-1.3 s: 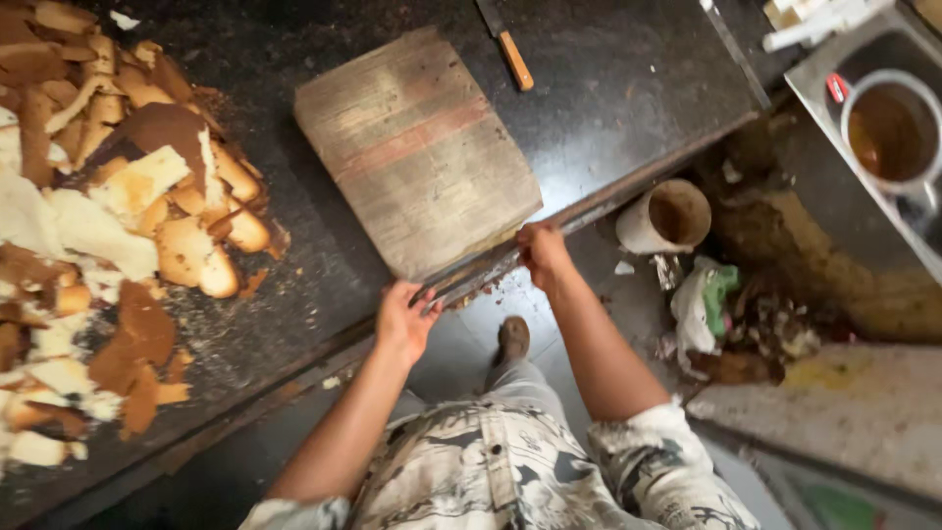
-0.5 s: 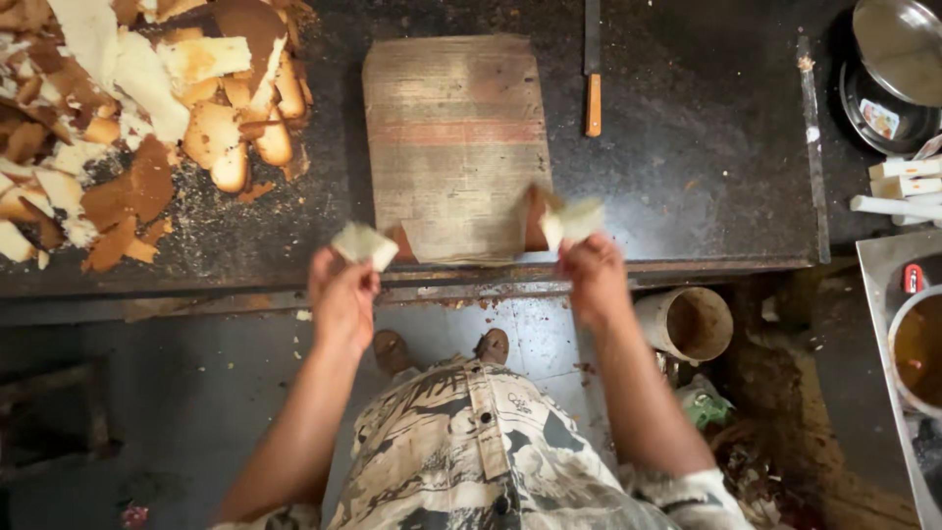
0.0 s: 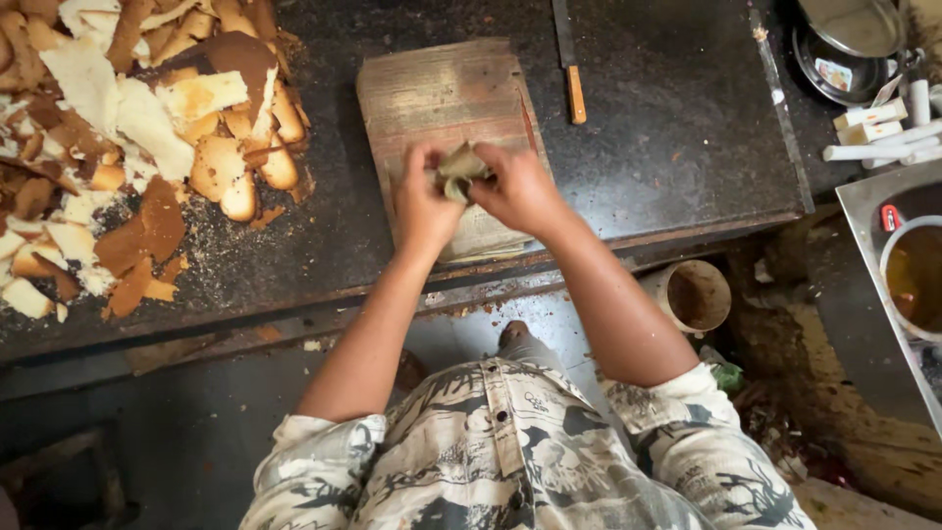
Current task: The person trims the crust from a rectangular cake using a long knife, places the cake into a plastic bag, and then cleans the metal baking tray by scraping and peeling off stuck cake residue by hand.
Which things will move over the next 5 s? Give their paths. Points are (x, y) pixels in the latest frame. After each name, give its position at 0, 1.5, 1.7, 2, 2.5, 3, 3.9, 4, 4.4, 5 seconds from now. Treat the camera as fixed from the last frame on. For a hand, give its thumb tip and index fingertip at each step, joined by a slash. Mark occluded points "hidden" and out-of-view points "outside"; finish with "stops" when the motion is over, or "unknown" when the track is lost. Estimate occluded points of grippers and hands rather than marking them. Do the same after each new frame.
rectangular golden-brown cake: (453, 144) (453, 144) (453, 144) (453, 144) (453, 144) (458, 149) (423, 151) stops
brownish paper cake liner: (453, 144) (469, 147) (468, 148) (465, 146) (472, 147) outside (462, 304) (436, 304) (485, 322) (431, 290)
left hand: (464, 179)/(450, 151) (483, 209)/(477, 191) (471, 253)/(462, 241) (462, 272)/(444, 268) (466, 267)/(466, 274) (583, 245)/(568, 228) (414, 243)/(415, 244) (394, 240)/(397, 231) (528, 249)/(520, 207) (500, 232)/(497, 228)
right hand: (468, 186)/(468, 169) (492, 200)/(487, 175) (507, 196)/(495, 188) (520, 195)/(513, 173) (529, 271)/(492, 230) outside (490, 265)/(485, 251) (521, 222)/(524, 209) (549, 238)/(544, 231) (526, 242)/(521, 231)

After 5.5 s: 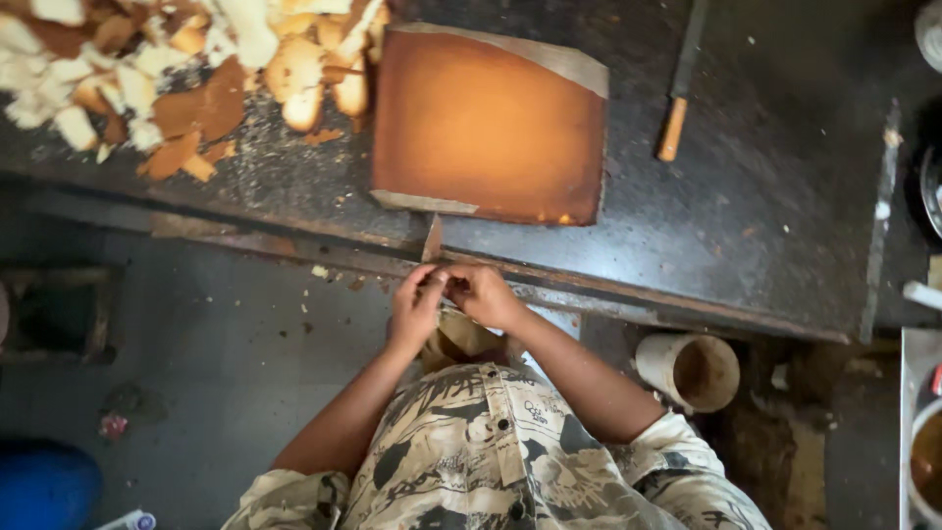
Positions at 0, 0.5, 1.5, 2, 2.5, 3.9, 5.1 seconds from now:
rectangular golden-brown cake: (490, 127) (490, 127) (490, 127) (491, 132) (443, 143) stops
brownish paper cake liner: (453, 327) (403, 315) (301, 379) (322, 366) (401, 446) (498, 411) (468, 363)
left hand: (442, 282)/(441, 272) (396, 237)/(402, 235) (279, 325)/(288, 328) (315, 308)/(309, 297) (377, 421)/(366, 413) (474, 363)/(467, 357) (455, 323)/(459, 321)
right hand: (452, 288)/(443, 276) (427, 260)/(417, 251) (381, 224)/(383, 214) (560, 169)/(585, 172) (459, 242)/(459, 256) (509, 339)/(515, 326) (525, 310)/(518, 303)

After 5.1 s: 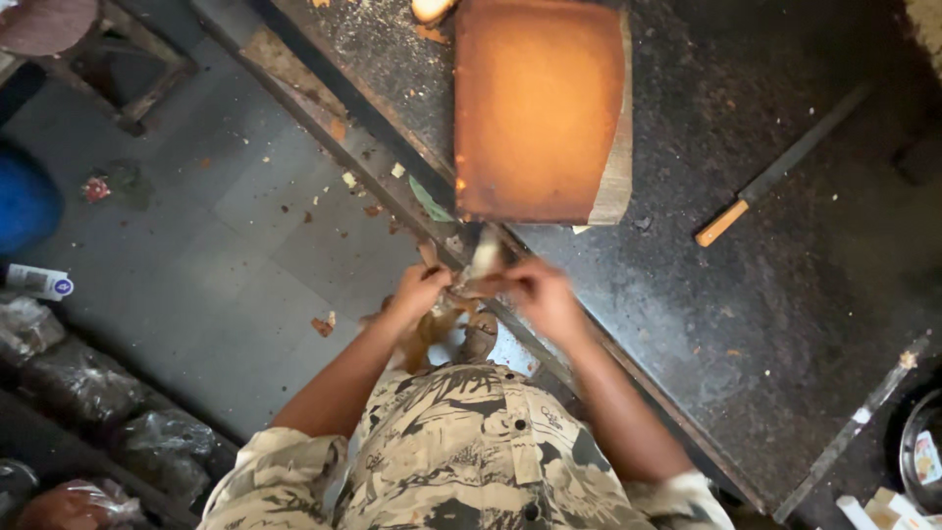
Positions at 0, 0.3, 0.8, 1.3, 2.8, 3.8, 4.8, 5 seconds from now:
brownish paper cake liner: (436, 312) (423, 306) (404, 230) (441, 203) (429, 251) (430, 196) (353, 181) (445, 226)
left hand: (447, 271)/(451, 273) (429, 252)/(436, 252) (450, 217)/(443, 210) (457, 205)/(450, 207) (456, 222)/(455, 216) (455, 170)/(453, 163) (373, 170)/(373, 163) (465, 209)/(467, 212)
right hand: (516, 288)/(514, 278) (450, 276)/(441, 264) (589, 221)/(595, 213) (618, 209)/(627, 202) (580, 204)/(604, 184) (596, 197)/(617, 182) (668, 296)/(668, 297) (582, 254)/(579, 240)

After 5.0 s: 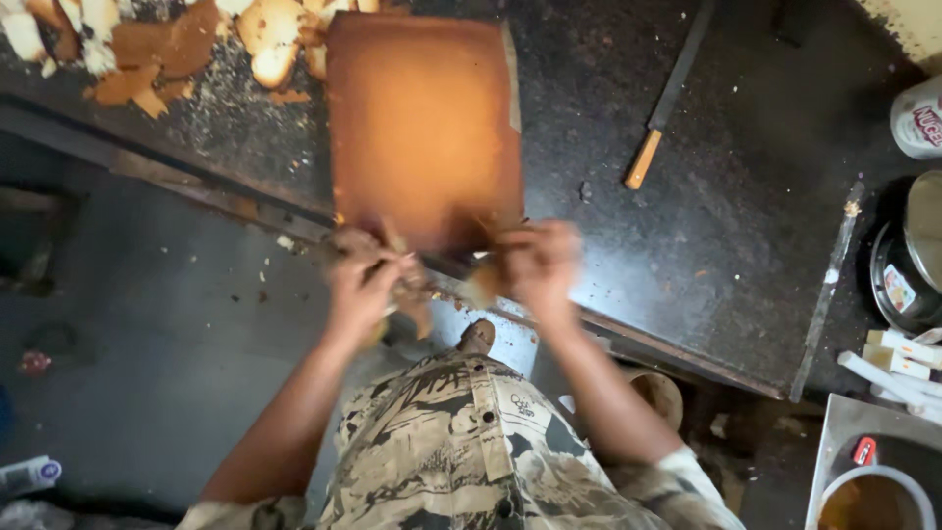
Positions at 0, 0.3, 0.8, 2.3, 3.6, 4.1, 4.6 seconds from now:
brownish paper cake liner: (386, 287) (460, 320) (391, 298) (398, 297) (371, 329) (394, 329) (374, 333)
left hand: (397, 262)/(401, 263) (440, 274)/(430, 270) (366, 248)/(361, 234) (398, 294)/(389, 271) (370, 290)/(372, 286) (392, 284)/(395, 281) (367, 290)/(368, 287)
right hand: (527, 260)/(518, 249) (488, 279)/(479, 261) (476, 275)/(476, 270) (447, 277)/(442, 266) (496, 202)/(503, 196) (420, 294)/(408, 290) (485, 193)/(476, 197)

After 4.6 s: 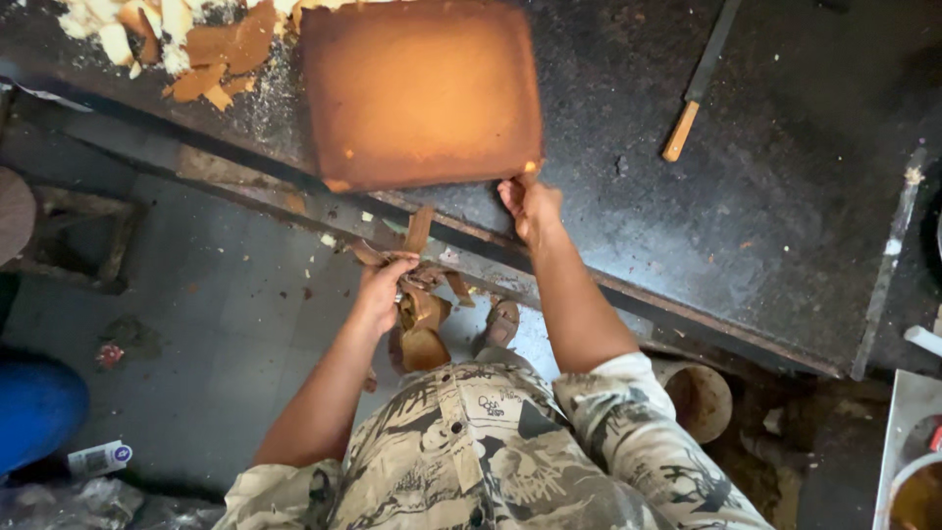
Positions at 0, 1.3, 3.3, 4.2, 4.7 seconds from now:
brownish paper cake liner: (418, 302) outside hidden hidden hidden
long knife with wooden handle: (704, 74) hidden (652, 18) (599, 162) (578, 229)
left hand: (410, 261)/(412, 258) (590, 483)/(601, 469) unknown
right hand: (521, 169)/(512, 174) outside (652, 66)/(647, 76) (598, 225)/(591, 242) (586, 270)/(580, 284)

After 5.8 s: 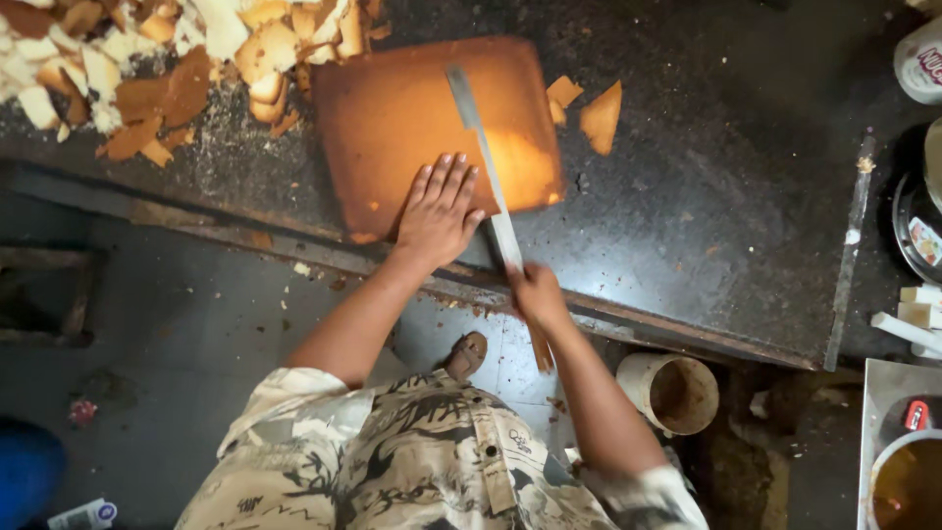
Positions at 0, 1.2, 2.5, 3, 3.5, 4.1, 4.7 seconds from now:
rectangular golden-brown cake: (437, 137) (437, 137) (437, 137) (437, 137) (437, 137) (437, 137) (436, 158)
long knife with wooden handle: (500, 218) (469, 242) (432, 235) (406, 285) (376, 219) (441, 205) (533, 103)
left hand: (481, 212)/(471, 167) (429, 217)/(415, 169) (386, 220)/(368, 171) (374, 222)/(355, 173) (294, 192)/(317, 170) (299, 118)/(302, 109) (364, 193)/(330, 166)
right hand: (512, 270)/(515, 288) (480, 293)/(480, 315) (443, 299)/(442, 321) (418, 327)/(424, 352) (390, 283)/(398, 308) (461, 261)/(471, 273) (529, 193)/(530, 201)

